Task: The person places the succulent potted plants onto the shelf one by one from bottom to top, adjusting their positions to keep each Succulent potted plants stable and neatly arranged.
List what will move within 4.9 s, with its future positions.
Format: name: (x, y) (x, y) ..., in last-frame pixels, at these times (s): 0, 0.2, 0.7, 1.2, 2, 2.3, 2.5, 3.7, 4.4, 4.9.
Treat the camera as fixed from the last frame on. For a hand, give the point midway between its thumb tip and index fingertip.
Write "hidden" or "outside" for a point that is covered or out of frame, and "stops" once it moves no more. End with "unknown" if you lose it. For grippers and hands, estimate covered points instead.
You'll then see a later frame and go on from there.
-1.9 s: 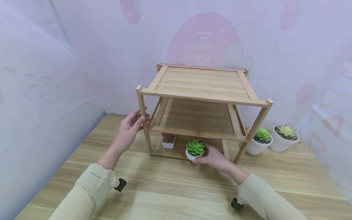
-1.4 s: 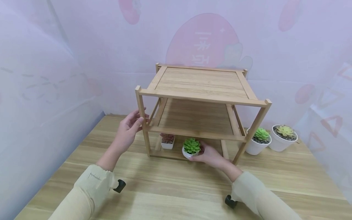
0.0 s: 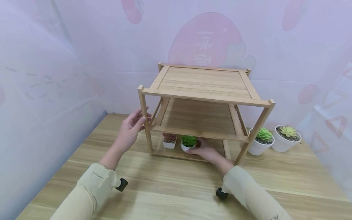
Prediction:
right hand: (183, 144) (183, 144) (182, 143) (182, 144) (187, 144) (190, 144) (190, 144) (199, 151) (210, 160) (218, 165)

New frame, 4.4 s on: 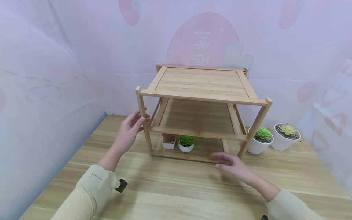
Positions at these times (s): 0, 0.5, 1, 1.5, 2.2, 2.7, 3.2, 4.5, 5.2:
right hand: (209, 159) (217, 164) (227, 166) (240, 163) (257, 154) (269, 147) (270, 145) (259, 138) (254, 137)

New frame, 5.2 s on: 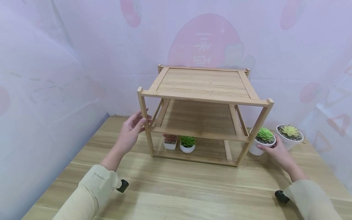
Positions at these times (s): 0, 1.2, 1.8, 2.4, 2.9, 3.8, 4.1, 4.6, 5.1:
green succulent in tall white pot: (262, 141) (262, 141) (263, 140) (266, 140) (270, 141) (273, 143) (274, 145) (276, 149) (275, 151)
right hand: (255, 138) (255, 137) (258, 136) (264, 135) (267, 136) (271, 139) (272, 140) (271, 144) (271, 147)

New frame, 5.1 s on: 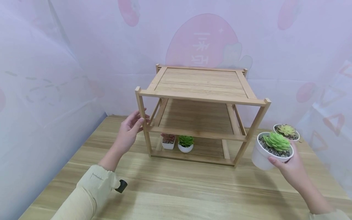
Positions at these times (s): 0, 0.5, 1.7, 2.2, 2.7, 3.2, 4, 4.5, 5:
green succulent in tall white pot: (272, 150) (272, 152) (249, 149) (242, 140) (234, 134) (226, 125) (215, 119) (207, 116) (200, 114)
right hand: (268, 147) (269, 149) (245, 145) (237, 137) (230, 129) (223, 120) (213, 109) (206, 106) (199, 103)

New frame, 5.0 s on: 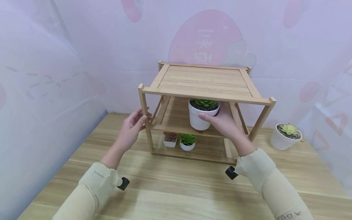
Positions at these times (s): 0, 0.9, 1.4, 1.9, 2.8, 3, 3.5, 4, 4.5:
green succulent in tall white pot: (203, 113) (189, 111) (184, 109) (178, 110) (174, 109) stops
right hand: (202, 102) (188, 101) (181, 100) (175, 101) (171, 100) (171, 101) (174, 101) (178, 104) (185, 106)

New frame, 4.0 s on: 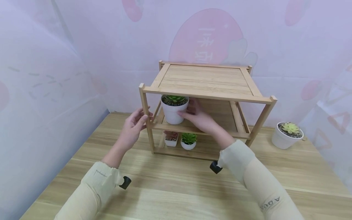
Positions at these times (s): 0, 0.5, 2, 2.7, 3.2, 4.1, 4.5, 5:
right hand: (179, 103) (186, 105) (220, 129) (236, 142) (247, 147) (263, 147) (272, 146) (283, 145)

